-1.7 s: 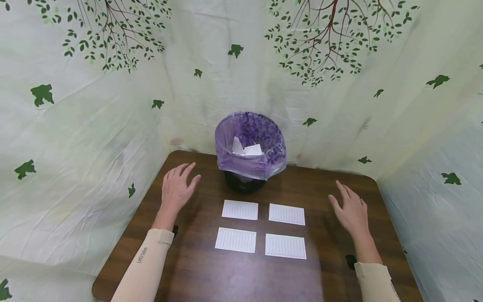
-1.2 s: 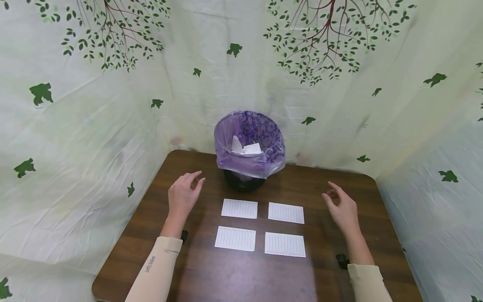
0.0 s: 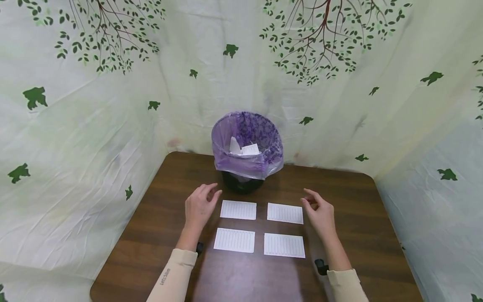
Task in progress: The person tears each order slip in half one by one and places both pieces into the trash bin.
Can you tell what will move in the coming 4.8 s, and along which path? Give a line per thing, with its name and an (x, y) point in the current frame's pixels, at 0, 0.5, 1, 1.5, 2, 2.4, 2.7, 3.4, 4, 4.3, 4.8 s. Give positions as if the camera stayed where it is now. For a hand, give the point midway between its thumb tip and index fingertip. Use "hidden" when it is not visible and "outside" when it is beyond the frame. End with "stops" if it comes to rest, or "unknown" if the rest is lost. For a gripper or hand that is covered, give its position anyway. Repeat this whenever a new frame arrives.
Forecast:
left hand: (213, 188) (217, 191) (221, 193) (227, 198) (229, 201) stops
right hand: (296, 195) (286, 196) (277, 199) (267, 201) (255, 204) (250, 206) (247, 205) (242, 203) (239, 203) stops

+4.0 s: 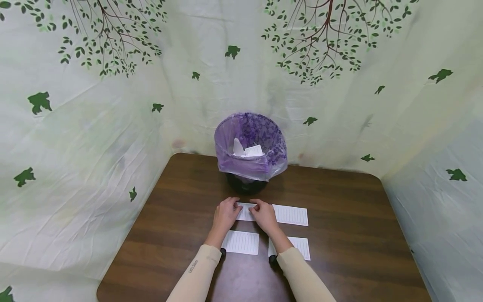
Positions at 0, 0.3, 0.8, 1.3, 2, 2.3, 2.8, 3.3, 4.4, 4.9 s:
white lined order slip: (244, 211) (244, 211) (244, 213) (245, 213) (245, 214) (246, 213) (253, 213) (258, 218) (263, 225) (264, 225)
left hand: (234, 204) (234, 203) (235, 205) (236, 206) (236, 207) (238, 205) (245, 204) (250, 209) (255, 214) (256, 214)
right hand: (243, 204) (242, 204) (241, 203) (241, 206) (240, 207) (242, 205) (248, 204) (253, 209) (258, 215) (260, 214)

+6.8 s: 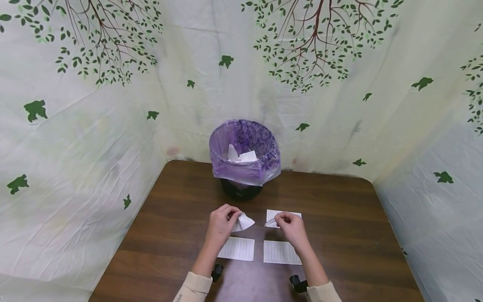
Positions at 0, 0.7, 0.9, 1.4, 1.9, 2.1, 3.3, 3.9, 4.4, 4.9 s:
white lined order slip: (244, 222) (247, 206) (246, 193) (241, 158) (240, 155) (241, 156) hidden hidden hidden hidden
torn half of white order slip: (272, 221) (273, 199) (272, 186) (263, 156) (253, 154) (253, 155) hidden hidden hidden hidden
left hand: (234, 212) (235, 196) (233, 183) (226, 153) (226, 148) (227, 149) (229, 166) (238, 189) (234, 204) (232, 220)
right hand: (269, 219) (272, 199) (271, 187) (262, 159) (252, 153) (249, 155) (256, 161) (256, 186) (247, 204) (237, 224)

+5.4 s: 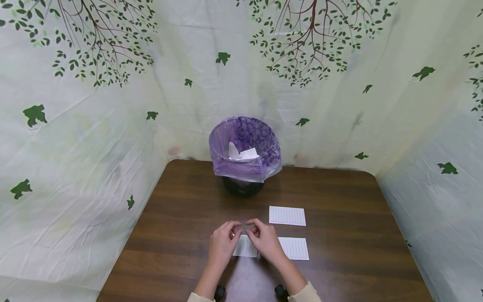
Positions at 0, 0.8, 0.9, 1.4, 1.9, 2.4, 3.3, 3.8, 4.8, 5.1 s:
white lined order slip: (243, 246) (243, 246) (243, 246) (240, 245) (239, 245) (240, 246) (248, 236) (250, 231) (252, 228) (252, 227)
left hand: (234, 227) (230, 237) (229, 238) (229, 237) (229, 237) (230, 239) (239, 228) (243, 223) stops
right hand: (239, 228) (237, 236) (237, 236) (235, 237) (235, 239) (235, 241) (243, 228) (246, 224) (252, 222) (254, 221)

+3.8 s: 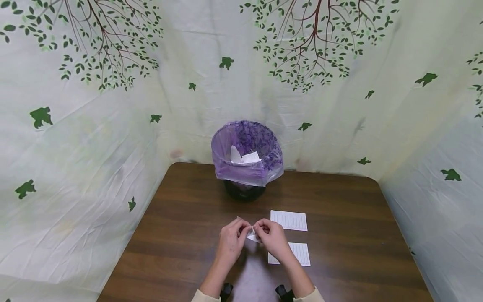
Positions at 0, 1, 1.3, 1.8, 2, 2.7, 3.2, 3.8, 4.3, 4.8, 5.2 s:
white lined order slip: (252, 235) (255, 231) (255, 230) (250, 226) (247, 224) (241, 221) (241, 210) (230, 174) (230, 153) (232, 149) (234, 151)
torn half of white order slip: hidden hidden hidden hidden (266, 226) (278, 226) (281, 216) (278, 179) (264, 156) (258, 150) (257, 150)
left hand: (244, 227) (245, 225) (245, 225) (243, 226) (242, 226) (237, 224) (235, 217) (226, 184) (227, 160) (227, 153) (229, 153)
right hand: (247, 228) (253, 226) (256, 225) (261, 223) (263, 222) (275, 219) (280, 211) (277, 175) (263, 151) (259, 145) (255, 146)

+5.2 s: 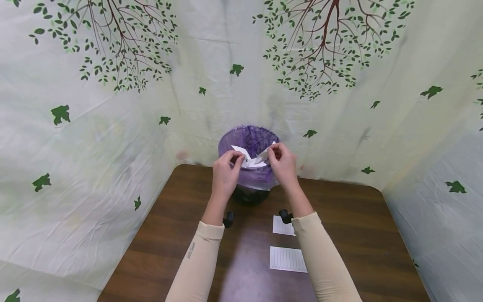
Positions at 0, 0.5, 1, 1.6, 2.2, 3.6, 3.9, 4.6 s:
torn half of white order slip: (263, 154) (256, 162) hidden hidden hidden hidden hidden hidden
left hand: (237, 156) (240, 159) (241, 159) (249, 167) (255, 197) (269, 220) (271, 220) (272, 218)
right hand: (262, 150) (255, 155) (255, 154) (266, 161) (273, 195) (286, 221) (286, 220) (289, 218)

